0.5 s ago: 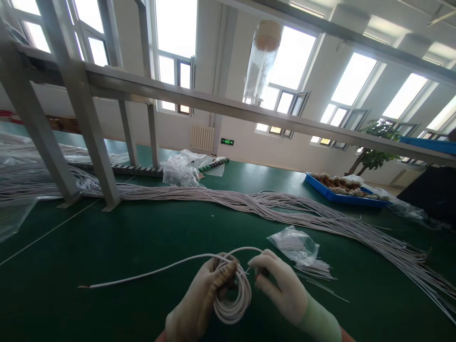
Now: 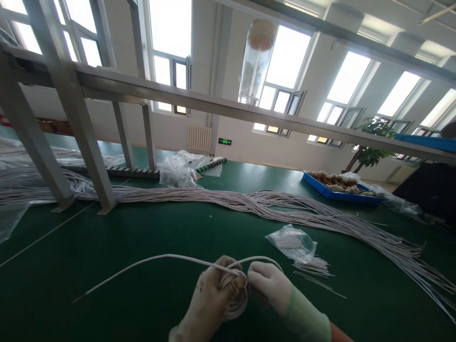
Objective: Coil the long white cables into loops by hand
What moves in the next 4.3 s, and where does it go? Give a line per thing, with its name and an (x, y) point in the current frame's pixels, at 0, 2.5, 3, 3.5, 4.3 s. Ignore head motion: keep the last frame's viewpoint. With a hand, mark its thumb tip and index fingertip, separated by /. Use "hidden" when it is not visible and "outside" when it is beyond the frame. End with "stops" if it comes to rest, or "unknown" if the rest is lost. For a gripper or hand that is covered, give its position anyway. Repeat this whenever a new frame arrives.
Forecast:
coiled white cable: (234, 290) (237, 265) (230, 270) (225, 271) (221, 270)
left hand: (247, 269)/(242, 275) (228, 269)/(228, 261) unknown
right hand: (246, 273)/(249, 286) (246, 272)/(239, 266) (238, 273)/(234, 258) (235, 276)/(234, 252) (238, 265)/(225, 265)

